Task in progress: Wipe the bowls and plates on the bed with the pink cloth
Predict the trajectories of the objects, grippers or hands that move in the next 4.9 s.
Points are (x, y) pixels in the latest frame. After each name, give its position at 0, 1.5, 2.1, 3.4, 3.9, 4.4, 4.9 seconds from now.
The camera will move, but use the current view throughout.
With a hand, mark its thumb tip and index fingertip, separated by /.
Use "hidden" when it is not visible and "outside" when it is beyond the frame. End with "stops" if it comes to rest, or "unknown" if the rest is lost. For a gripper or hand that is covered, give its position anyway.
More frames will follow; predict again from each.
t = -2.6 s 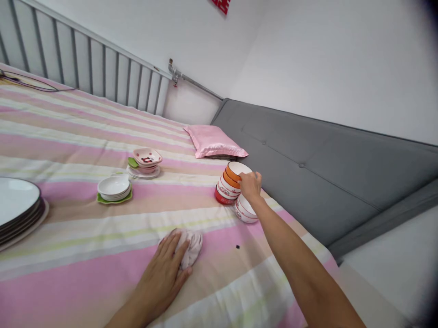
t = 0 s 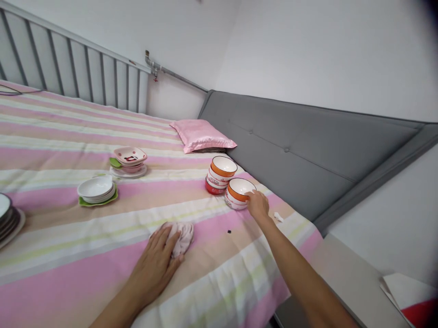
orange bowl with white inside: (241, 190) (245, 197) stops
pink cloth: (179, 237) (239, 234) (247, 252) (175, 285) (175, 280) (179, 276) (180, 271)
white floral plate with dark rim: (3, 205) (3, 205) (3, 205) outside (83, 213) (144, 247) (148, 246)
left hand: (179, 256)/(181, 232) (158, 229)/(151, 221) (167, 313)/(166, 274) outside outside (82, 317)/(94, 290) unknown
right hand: (251, 200)/(247, 193) (247, 238)/(239, 229) (253, 267)/(244, 246) (174, 301)/(178, 276) (175, 296)/(178, 274) (182, 292)/(181, 269) (181, 288)/(180, 265)

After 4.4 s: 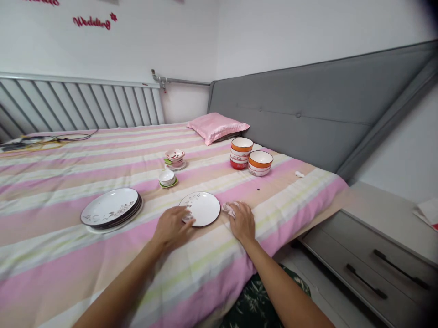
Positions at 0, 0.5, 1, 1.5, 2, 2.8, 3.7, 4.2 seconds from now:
pink cloth: (229, 210) (228, 208) (244, 196) (251, 189) (228, 200) (224, 210) (231, 213) (216, 209)
white floral plate with dark rim: (200, 209) (202, 209) (204, 208) (219, 215) (218, 220) (220, 219) (218, 220) (222, 221)
right hand: (233, 214)/(229, 205) (232, 213)/(228, 203) (242, 199)/(242, 191) (248, 192)/(250, 183) (222, 205)/(223, 197) (212, 218)/(203, 214) (230, 211)/(226, 201) (211, 209)/(207, 198)

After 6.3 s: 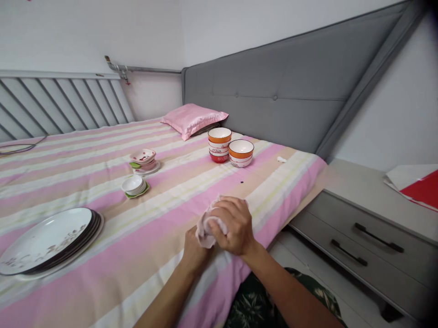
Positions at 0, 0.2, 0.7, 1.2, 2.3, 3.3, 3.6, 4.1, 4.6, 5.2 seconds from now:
pink cloth: (209, 227) (223, 211) (229, 200) (206, 225) (215, 197) (201, 206) (200, 206) (199, 208) (205, 206) (214, 205)
white floral plate with dark rim: hidden (218, 226) (214, 216) (191, 219) (198, 210) (197, 218) (190, 217) (196, 217) (199, 215) (196, 207)
right hand: (213, 221)/(211, 216) (229, 202)/(223, 203) (230, 193)/(223, 194) (205, 221)/(201, 213) (211, 202)/(208, 192) (205, 216)/(194, 185) (194, 223)/(191, 177) (200, 201)/(190, 196) (200, 202)/(197, 199) (206, 196)/(208, 197)

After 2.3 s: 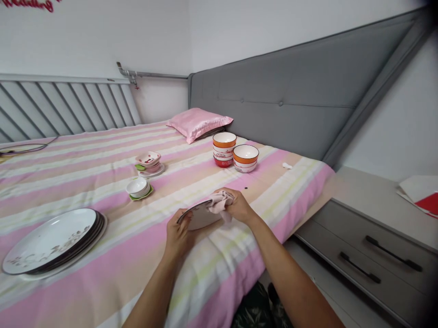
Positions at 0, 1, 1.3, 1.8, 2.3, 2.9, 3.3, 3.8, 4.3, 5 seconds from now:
pink cloth: (220, 203) (206, 212) (205, 212) (204, 214) (209, 211) (218, 210) (218, 215) (224, 194) (204, 210) (216, 212)
white floral plate with dark rim: (202, 215) (201, 224) (194, 223) (200, 222) (203, 220) (200, 212) (195, 210) (211, 211) (200, 223) (193, 213)
left hand: (192, 212)/(193, 216) (191, 215)/(195, 208) (189, 214)/(194, 210) (191, 216)/(196, 209) (190, 215)/(195, 209) (182, 209)/(186, 204) (176, 209)/(178, 203) (193, 214)/(195, 207) (189, 214)/(194, 210) (174, 207)/(176, 203)
right hand: (216, 208)/(213, 198) (209, 223)/(199, 190) (199, 231)/(197, 183) (205, 207)/(195, 202) (204, 208)/(202, 204) (211, 202)/(212, 202) (212, 213)/(214, 204) (220, 197)/(218, 190) (207, 214)/(199, 207) (207, 209)/(209, 207)

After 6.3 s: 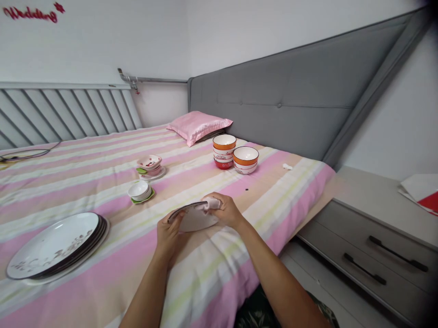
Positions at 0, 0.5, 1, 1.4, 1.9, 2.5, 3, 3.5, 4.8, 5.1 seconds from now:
pink cloth: (211, 204) (212, 207) (204, 210) (204, 209) (217, 204) (224, 210) (227, 196) (202, 224) (203, 234) (217, 231)
white floral plate with dark rim: (195, 217) (189, 213) (205, 228) (204, 227) (202, 221) (201, 222) (208, 231) stops
left hand: (184, 212)/(185, 209) (174, 210)/(176, 208) (194, 221)/(195, 215) (192, 216)/(196, 217) (189, 211)/(190, 213) (185, 214)/(188, 212) (192, 217)/(198, 218) (192, 216)/(200, 217) (188, 214)/(201, 216) (187, 214)/(199, 216)
right hand: (204, 211)/(202, 202) (205, 208)/(205, 205) (209, 217)/(202, 210) (207, 215)/(198, 206) (209, 209)/(211, 204) (216, 208)/(218, 203) (222, 198)/(225, 188) (201, 229)/(199, 214) (201, 259)/(193, 254) (222, 246)/(214, 248)

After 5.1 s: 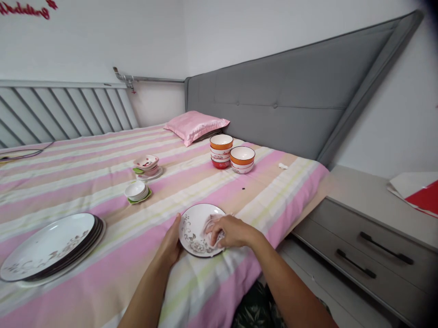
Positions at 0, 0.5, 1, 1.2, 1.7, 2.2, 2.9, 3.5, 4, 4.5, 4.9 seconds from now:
pink cloth: (214, 230) (212, 211) (198, 223) (194, 231) (211, 205) (195, 218) (191, 219) (176, 223) (183, 207) (185, 204) (201, 227)
left hand: (184, 213)/(196, 216) (184, 214)/(194, 214) (184, 215)/(197, 218) (183, 214)/(196, 216) (179, 214)/(177, 211) (196, 222)/(192, 208) (157, 210)/(160, 207) (149, 207)/(150, 201) (132, 214)/(136, 202) (151, 217)/(156, 209) (172, 262)/(169, 267)
right hand: (219, 245)/(211, 246) (206, 222)/(197, 211) (194, 242)/(179, 232) (199, 240)/(183, 231) (219, 199)/(219, 190) (204, 212)/(205, 206) (218, 197)/(217, 196) (210, 211)/(201, 207) (234, 174)/(226, 180) (229, 182)/(226, 188) (233, 220)/(243, 223)

